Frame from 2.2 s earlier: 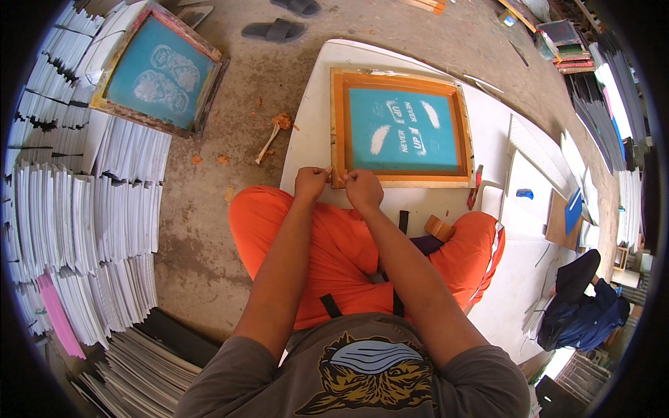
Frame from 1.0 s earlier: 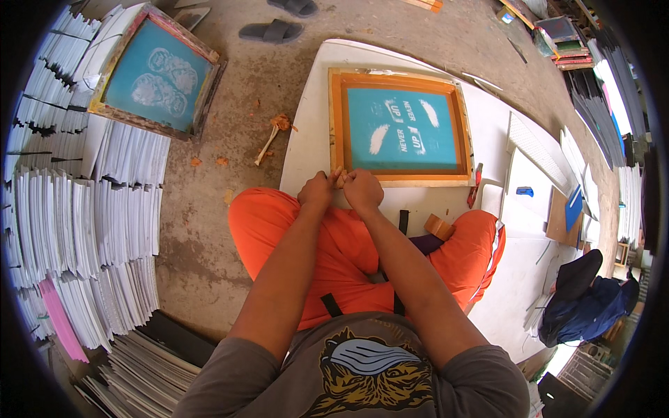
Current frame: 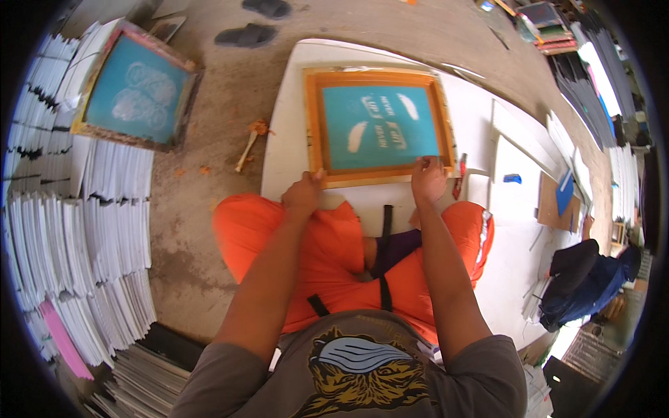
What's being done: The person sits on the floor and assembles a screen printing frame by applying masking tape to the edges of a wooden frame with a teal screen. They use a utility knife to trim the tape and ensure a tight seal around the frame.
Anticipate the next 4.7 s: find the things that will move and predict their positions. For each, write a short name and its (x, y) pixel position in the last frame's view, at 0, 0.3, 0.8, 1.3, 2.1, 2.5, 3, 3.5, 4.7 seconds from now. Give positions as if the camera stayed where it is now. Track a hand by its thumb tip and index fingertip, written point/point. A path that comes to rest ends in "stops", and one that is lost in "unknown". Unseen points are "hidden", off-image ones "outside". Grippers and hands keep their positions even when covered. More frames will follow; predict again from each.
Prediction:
red utility knife: (460, 177) (460, 177) (460, 177) (422, 149) (340, 175) (339, 175) (343, 169) (396, 202) (400, 199)
right hand: (418, 161)/(426, 162) (457, 169)/(463, 172) (459, 167)/(463, 179) (415, 152)/(422, 145) (348, 176)/(346, 170) (348, 175)/(347, 170) (352, 170)/(353, 168) (396, 203)/(395, 198) (400, 203)/(399, 195)

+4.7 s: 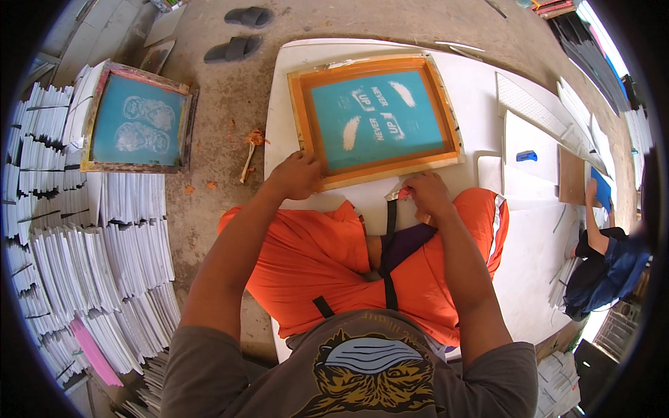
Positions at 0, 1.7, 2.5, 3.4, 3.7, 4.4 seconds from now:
left hand: (310, 184)/(320, 166) (318, 167)/(310, 175) (318, 170)/(311, 180) (320, 176)/(304, 185) (313, 169)/(306, 181) (315, 173)/(304, 193)
right hand: (409, 196)/(407, 188) (332, 189)/(333, 173) (326, 214)/(322, 183) (330, 213)/(328, 186) (327, 207)/(328, 182) (317, 204)/(325, 184)

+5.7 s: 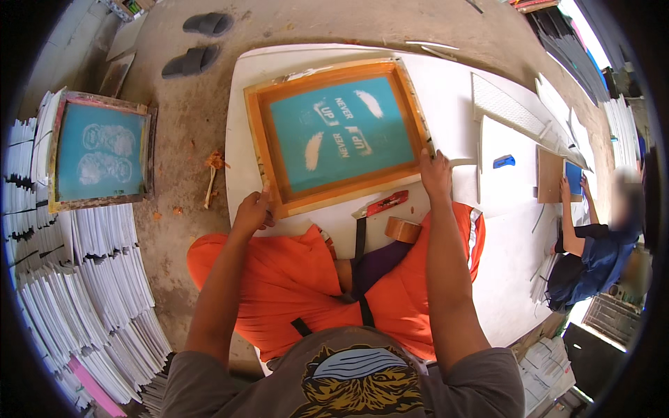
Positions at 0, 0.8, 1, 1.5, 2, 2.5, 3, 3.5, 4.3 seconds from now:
wooden frame with teal NEVER UP screen: (338, 132) (318, 123) stops
roll of brown tape: (402, 230) (400, 228) (398, 226) (390, 215) (371, 235) (369, 262) (366, 260) (368, 246) (366, 213)
left hand: (268, 184)/(269, 202) (321, 194)/(320, 195) (344, 200)/(342, 202) (344, 209)/(346, 177) (346, 223)/(341, 183) (372, 244)/(341, 202) (370, 243)/(339, 202) (371, 234)/(342, 198) (352, 206)/(332, 179)
right hand: (423, 150)/(435, 150) (408, 235)/(410, 213) (407, 238)/(408, 216) (397, 233)/(404, 200) (393, 248)/(428, 214) (387, 262)/(407, 249) (396, 258)/(402, 249) (399, 243)/(405, 243) (396, 204)/(393, 203)

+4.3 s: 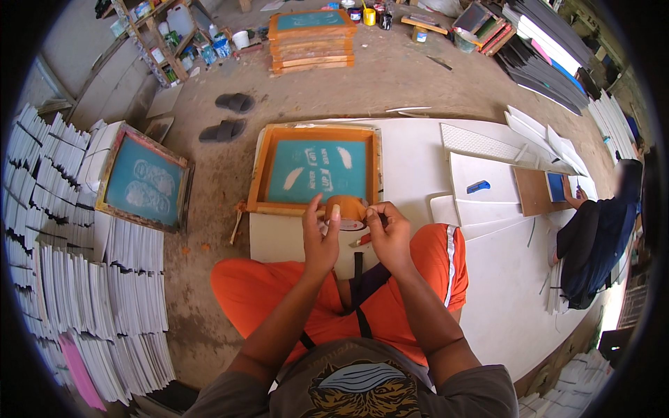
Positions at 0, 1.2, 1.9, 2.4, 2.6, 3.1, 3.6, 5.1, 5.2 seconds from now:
roll of brown tape: (346, 213) (343, 227) (350, 236) (348, 238) (348, 236) (350, 236) (356, 241) (386, 247) (388, 249)
left hand: (338, 213)/(325, 198) (344, 230)/(344, 222) (338, 224)/(341, 222) (341, 226)/(337, 225) (338, 224)/(334, 223) (334, 231)/(332, 234) (344, 241)/(339, 238) (359, 250)/(359, 255) (359, 250)/(359, 255)
right hand: (370, 211)/(369, 212) (349, 223)/(352, 221) (349, 237)/(353, 233) (346, 236)/(346, 232) (342, 239)/(349, 229) (346, 249)/(354, 225) (355, 252)/(353, 229) (380, 244)/(383, 240) (381, 245)/(385, 242)

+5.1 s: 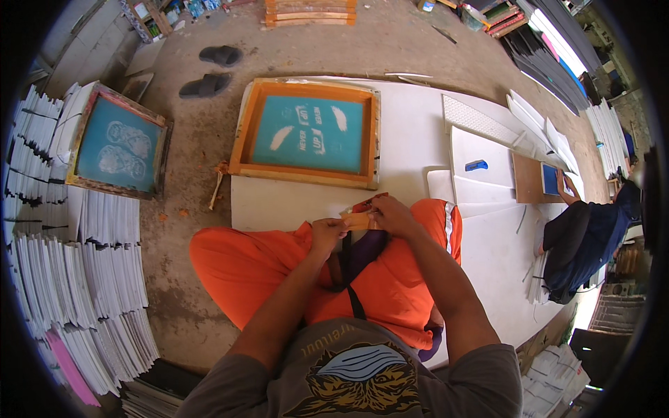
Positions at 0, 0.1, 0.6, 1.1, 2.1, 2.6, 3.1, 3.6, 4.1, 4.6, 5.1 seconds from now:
red utility knife: (366, 204) (366, 204) (357, 207) (358, 196) (362, 232) (364, 230) (362, 232) (362, 233) (406, 176) (407, 175) (407, 186)
short piece of brown tape: hidden hidden hidden hidden hidden hidden hidden (334, 213) (345, 206) (351, 202) (364, 202)
left hand: (349, 220)/(348, 225) (349, 220)/(349, 226) (349, 223)/(349, 224) (353, 223)/(352, 224) (349, 221)/(348, 217) (347, 221)/(346, 216) (346, 221)/(346, 217) (328, 210)/(328, 205) (340, 205)/(339, 199) (348, 199)/(347, 195) (362, 199)/(361, 196)
right hand: (372, 215)/(375, 212) (373, 216)/(377, 213) (363, 207)/(366, 202) (362, 200)/(358, 193) (368, 239)/(367, 218) (368, 235)/(367, 215) (365, 236)/(364, 220) (370, 238)/(367, 225) (402, 181)/(408, 175) (405, 176)/(416, 172) (361, 196)/(361, 194)

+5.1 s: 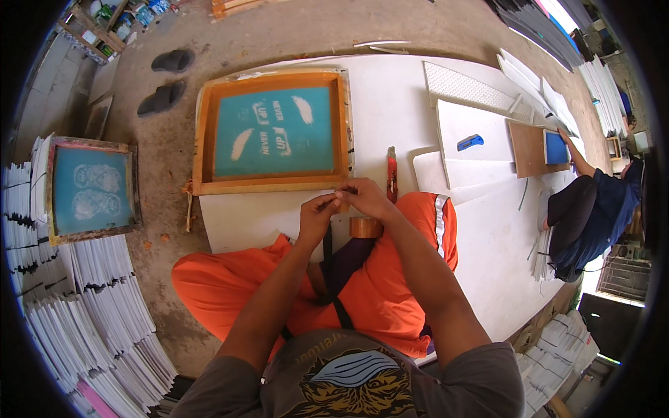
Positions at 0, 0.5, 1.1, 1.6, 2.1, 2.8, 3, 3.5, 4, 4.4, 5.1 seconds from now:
short piece of brown tape: (343, 201) (349, 193) (349, 182) stops
left hand: (339, 200)/(340, 194) (344, 196)/(343, 194) (344, 211)/(340, 197) (346, 214)/(344, 192) stops
right hand: (338, 195)/(339, 191) (351, 188)/(355, 187) (352, 175)/(353, 172) (350, 178)/(352, 176) stops

